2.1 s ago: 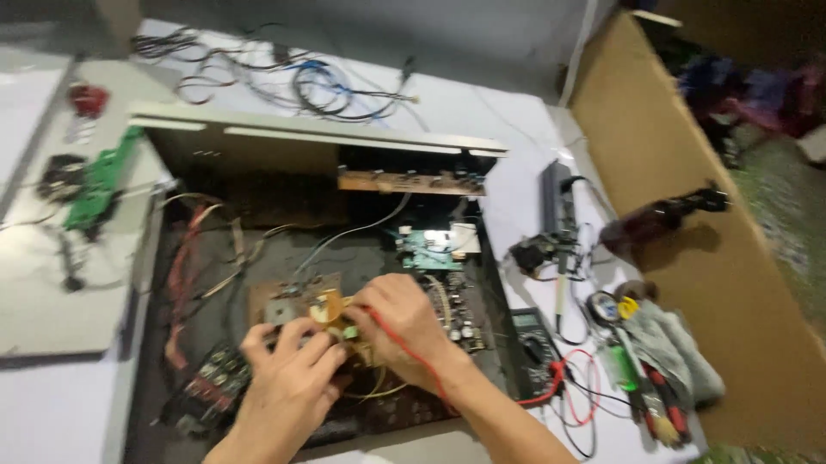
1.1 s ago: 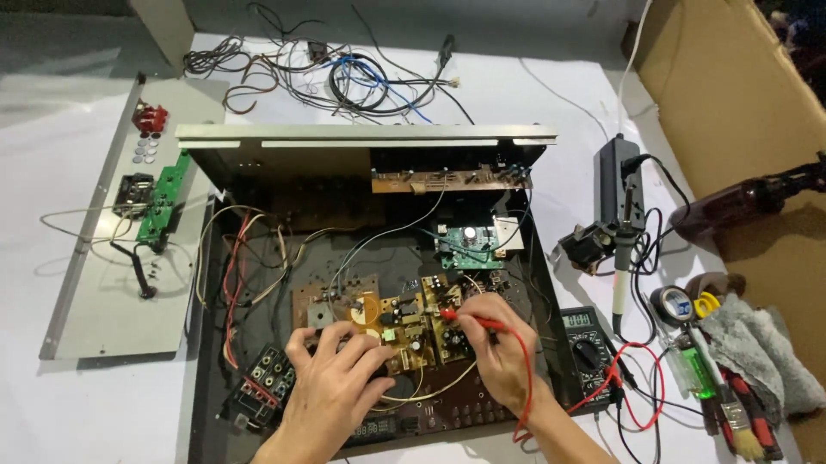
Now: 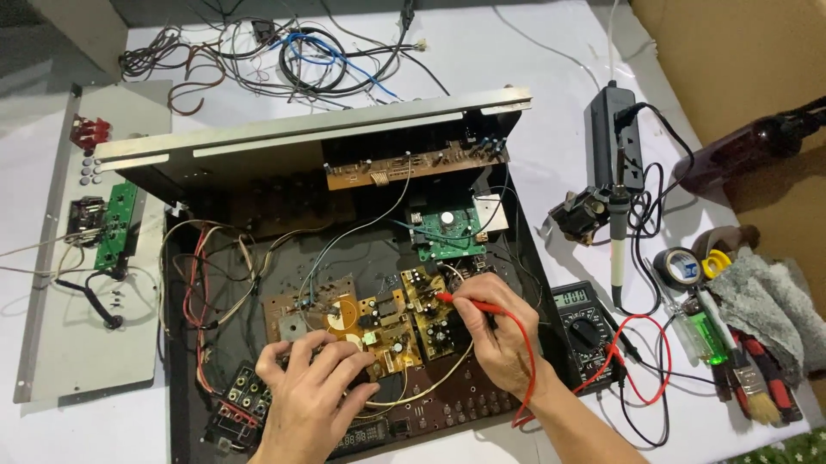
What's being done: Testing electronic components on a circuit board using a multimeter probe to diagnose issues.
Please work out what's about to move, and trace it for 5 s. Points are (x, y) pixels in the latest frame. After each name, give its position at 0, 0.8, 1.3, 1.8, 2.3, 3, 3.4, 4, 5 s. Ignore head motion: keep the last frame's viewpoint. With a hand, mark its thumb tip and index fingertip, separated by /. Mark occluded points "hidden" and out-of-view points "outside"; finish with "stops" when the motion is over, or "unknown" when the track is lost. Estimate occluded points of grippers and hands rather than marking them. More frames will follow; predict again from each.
red multimeter probe: (470, 303) (468, 305) (471, 305) (471, 308) (470, 308) (472, 310) (471, 310) (469, 312) (455, 342)
left hand: (374, 383)/(369, 359) (374, 385)/(369, 360) (434, 372)/(423, 333) (424, 357)/(428, 343) (426, 356)/(427, 343) (426, 358)/(427, 342) (424, 356)/(427, 343) stops
right hand: (461, 300)/(456, 302) (460, 300)/(453, 306) (463, 298)/(457, 304) (464, 302)/(457, 308) (463, 300)/(456, 308) (466, 303)/(458, 311) (465, 305)/(457, 308) (462, 306)/(457, 310) (443, 336)/(440, 330)

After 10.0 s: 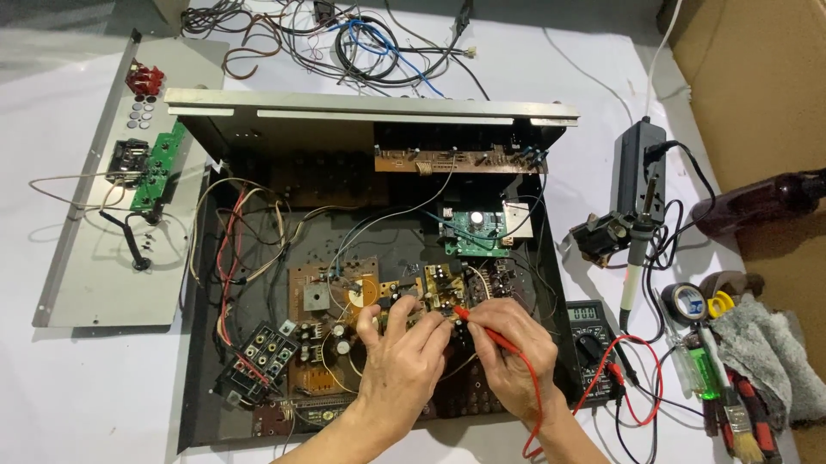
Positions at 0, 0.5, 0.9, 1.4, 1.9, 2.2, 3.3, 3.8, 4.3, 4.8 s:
red multimeter probe: (484, 327) (485, 322) (478, 319) (480, 313) (480, 314) (504, 308) (496, 305) (497, 304) (501, 311) (495, 312)
right hand: (471, 323)/(469, 320) (475, 320)/(471, 313) (464, 318)/(461, 310) (469, 311)/(465, 306) (468, 315)/(465, 306) (496, 303)/(490, 301) (484, 300)/(482, 297) (483, 300)/(480, 297) (494, 305)/(489, 305) (485, 306)/(481, 308)

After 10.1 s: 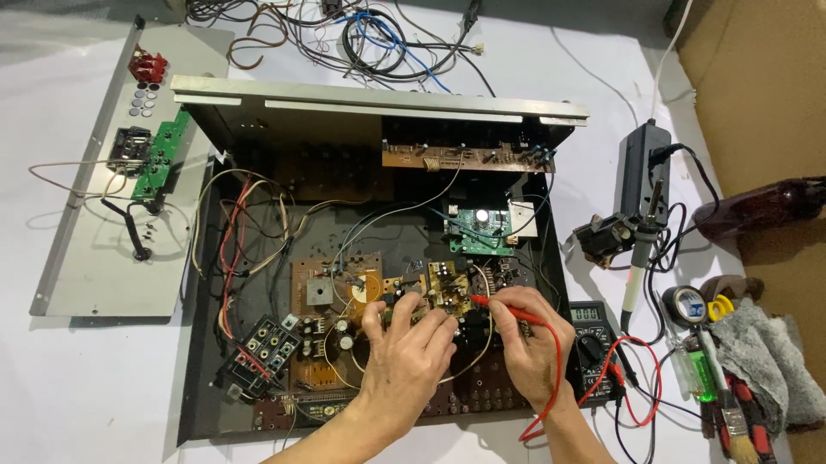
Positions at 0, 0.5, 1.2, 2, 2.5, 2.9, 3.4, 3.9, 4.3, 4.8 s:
red multimeter probe: (505, 308) (505, 308) (505, 308) (502, 321) (492, 318) (491, 317) (493, 319) (491, 322) stops
right hand: (496, 302)/(491, 304) (498, 302)/(491, 305) (497, 302)/(490, 305) (495, 312)/(489, 318) (479, 312)/(477, 311) (479, 313)/(477, 311) (479, 315)/(477, 314) (477, 316)/(475, 315) (474, 317)/(473, 318) (471, 319)/(471, 322)

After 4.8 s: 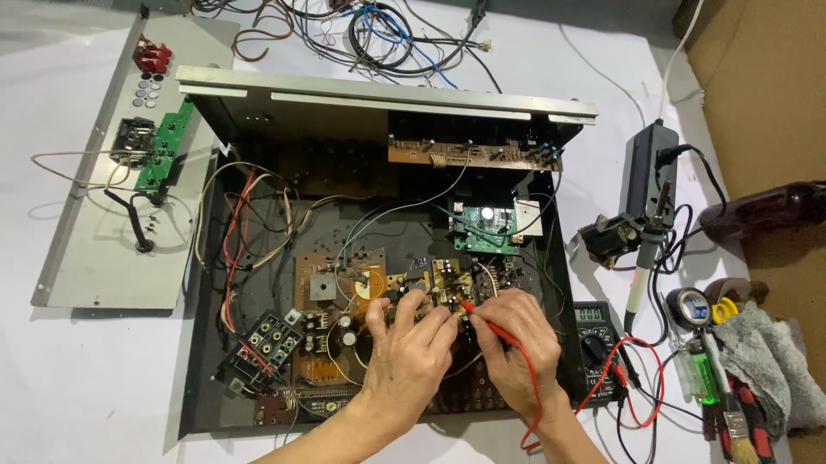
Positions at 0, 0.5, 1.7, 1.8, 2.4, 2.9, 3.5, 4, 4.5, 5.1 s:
red multimeter probe: (489, 325) (487, 327) (489, 324) (490, 324) (510, 318) (504, 320) (501, 320) (500, 322) (485, 334) (491, 335)
right hand: (473, 318)/(473, 320) (470, 318)/(471, 320) (472, 317)/(474, 312) (475, 314)/(474, 313) (500, 309)/(494, 314) (489, 312)/(484, 316) (489, 313)/(484, 317) (484, 316)/(480, 317) (471, 323)/(471, 329) (475, 331)/(478, 329)

